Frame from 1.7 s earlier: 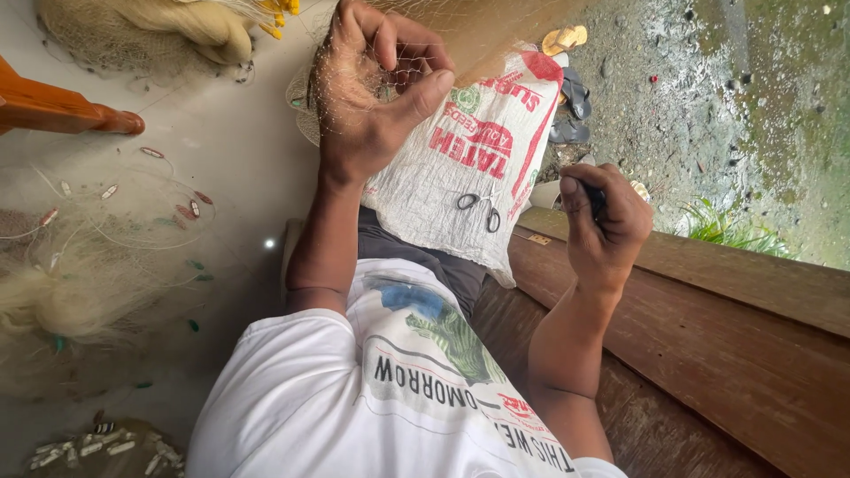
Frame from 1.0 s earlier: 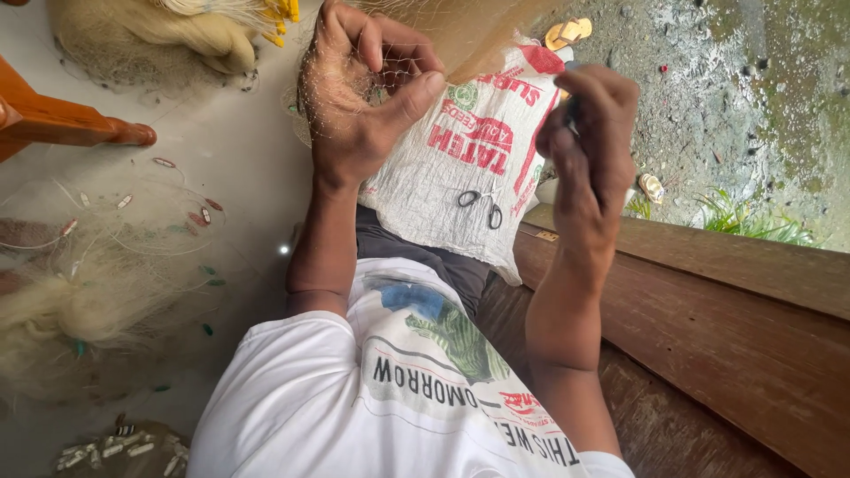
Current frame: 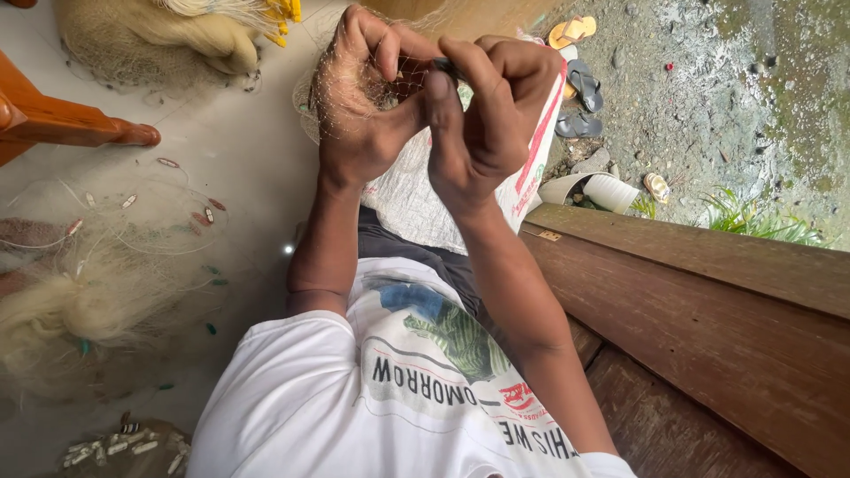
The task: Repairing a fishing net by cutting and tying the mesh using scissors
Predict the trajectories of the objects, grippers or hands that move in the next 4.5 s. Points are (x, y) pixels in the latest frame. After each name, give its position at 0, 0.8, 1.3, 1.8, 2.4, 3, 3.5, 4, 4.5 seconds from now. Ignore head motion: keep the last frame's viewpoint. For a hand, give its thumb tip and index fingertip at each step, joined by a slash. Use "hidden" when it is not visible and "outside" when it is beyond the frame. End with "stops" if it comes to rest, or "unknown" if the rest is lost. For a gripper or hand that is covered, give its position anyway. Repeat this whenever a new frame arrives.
black netting needle: (445, 66) (436, 125) (424, 126) (490, 171) (594, 260) (550, 253) (614, 224) (532, 228) (406, 236)
golden mesh fishing net: (398, 60) (407, 50) (388, 50) (400, 52) (390, 57) (412, 53) (401, 51) (397, 31) (457, 34)
left hand: (442, 78)/(385, 72) (421, 79)/(357, 59) (411, 78)/(345, 62) (413, 67)/(351, 64) (412, 68)/(353, 77) (413, 60)/(360, 66) (412, 72)/(351, 75) (416, 74)/(358, 67) (462, 74)/(402, 66)
right hand: (439, 80)/(451, 51) (429, 117)/(460, 76) (419, 111)/(436, 76) (501, 178)/(552, 145) (585, 261)/(602, 256) (527, 246)/(519, 248) (592, 230)/(581, 240) (624, 212)/(607, 221) (375, 244)/(352, 210)

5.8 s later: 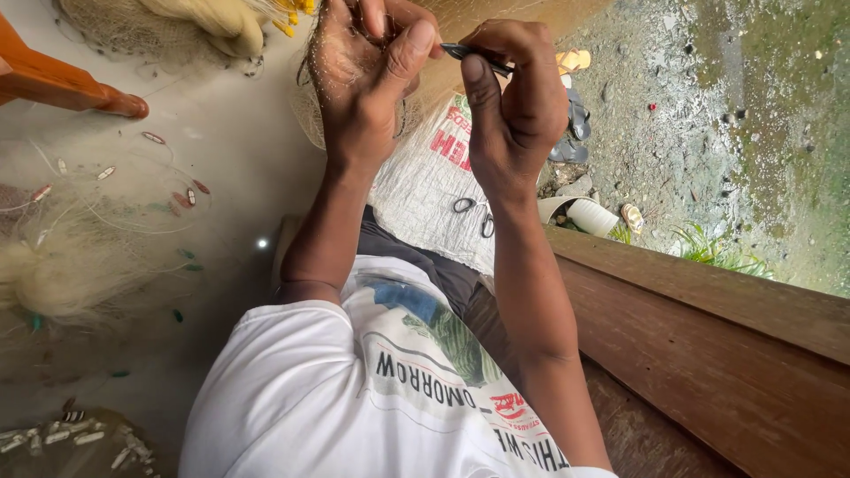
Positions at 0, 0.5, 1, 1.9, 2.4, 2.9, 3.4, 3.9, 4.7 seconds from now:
black netting needle: (475, 57) (478, 57) (486, 66) (507, 151) (631, 150) (554, 129) (450, 48) (454, 44) (469, 51)
golden mesh fishing net: (425, 66) (432, 67) (441, 73) (452, 50) (455, 55) (461, 49) (418, 88) (394, 49) (400, 55)
left hand: (422, 29)/(375, 34) (428, 33)/(381, 40) (433, 37)/(386, 42) (424, 36)/(381, 45) (434, 44)/(391, 40) (446, 45)/(395, 36) (435, 35)/(398, 28) (434, 38)/(412, 48) (449, 48)/(423, 45)
right hand: (472, 58)/(474, 39) (487, 66)/(511, 46) (502, 69)/(557, 20) (524, 172)/(528, 157) (669, 151)/(679, 140) (570, 120)/(575, 112) (462, 65)/(459, 51) (454, 54)/(454, 35) (469, 59)/(492, 54)

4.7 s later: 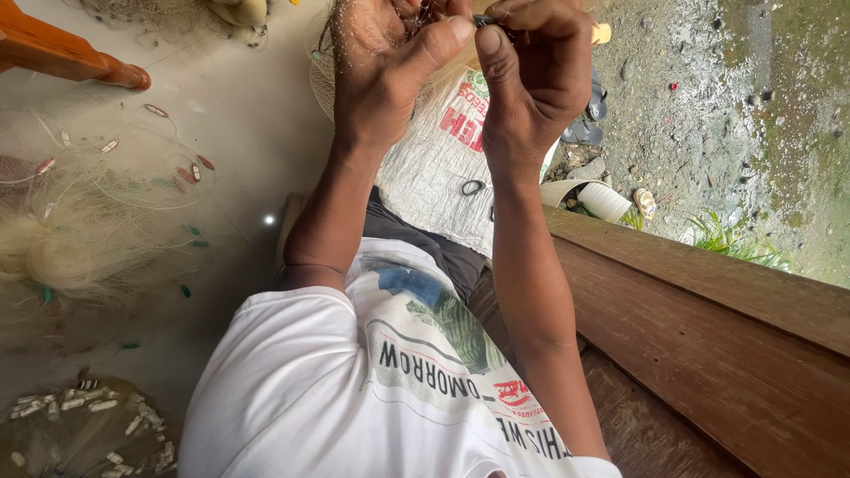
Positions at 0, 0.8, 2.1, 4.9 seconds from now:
black netting needle: (489, 23) (678, 225) (435, 270) outside
golden mesh fishing net: (412, 27) (458, 28) (407, 79) (561, 16)
left hand: (466, 19)/(438, 15) (473, 38)/(428, 35) (466, 103)/(432, 93) outside
right hand: (488, 33)/(515, 27) (659, 225)/(684, 209) (434, 256)/(419, 259) (398, 382)/(419, 360)

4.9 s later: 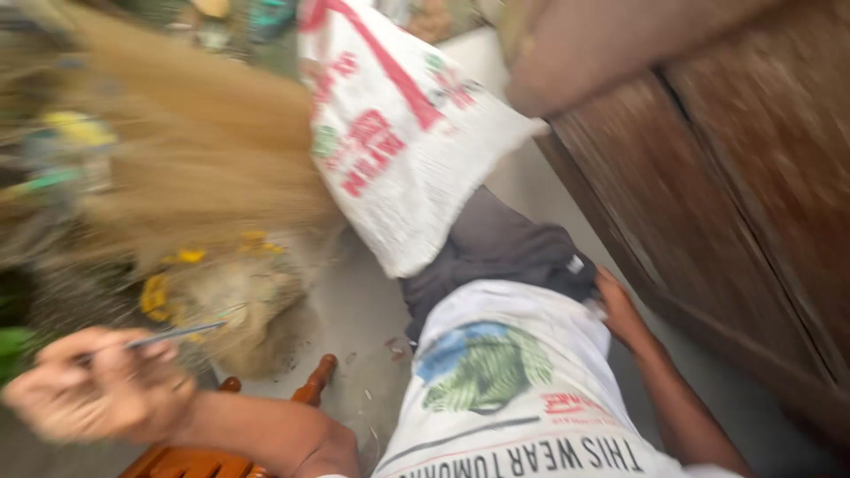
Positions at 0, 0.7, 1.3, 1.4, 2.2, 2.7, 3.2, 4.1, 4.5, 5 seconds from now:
black netting needle: (166, 336) (158, 346) (176, 366) (180, 366) (401, 210) (506, 175) (239, 312) (217, 320) (220, 336) (207, 356)
golden mesh fishing net: (186, 159) (82, 194) (93, 321) (88, 324) (147, 237) (209, 278) (175, 233) (158, 227) (199, 254) (163, 236)
small black-handled scissors: (435, 96) (435, 96) (435, 96) (435, 96) (435, 96) (435, 96) (435, 96) (418, 113) (440, 160) (443, 200)
left hand: (109, 337)/(82, 379) (113, 348)/(79, 386) (135, 362)/(125, 407) (135, 367)/(133, 408) (140, 288)/(153, 289) (142, 338)/(139, 353) (230, 309)/(194, 314) (161, 342)/(151, 348) (162, 360)/(154, 367) (142, 389)/(145, 394)
right hand: (587, 295)/(574, 264) (580, 281)/(574, 274) (188, 377)/(138, 362) (177, 382)/(142, 380) (406, 220)/(381, 203) (506, 193)/(490, 179) (252, 311)/(233, 303) (421, 113)/(411, 113) (440, 136)/(436, 122) (439, 207)/(432, 192)

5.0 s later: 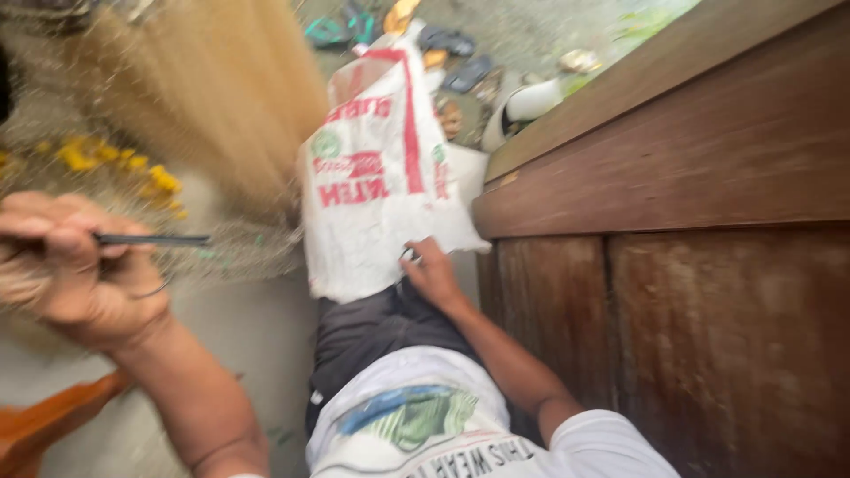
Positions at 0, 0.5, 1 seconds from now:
golden mesh fishing net: (206, 113) (147, 160) (101, 155)
small black-handled scissors: (410, 258) (381, 272) (306, 275)
left hand: (68, 224)/(51, 236) (74, 207)/(54, 223) (73, 205)/(56, 222)
right hand: (403, 262)/(405, 246) (388, 255)/(391, 232) (121, 266)/(79, 251)

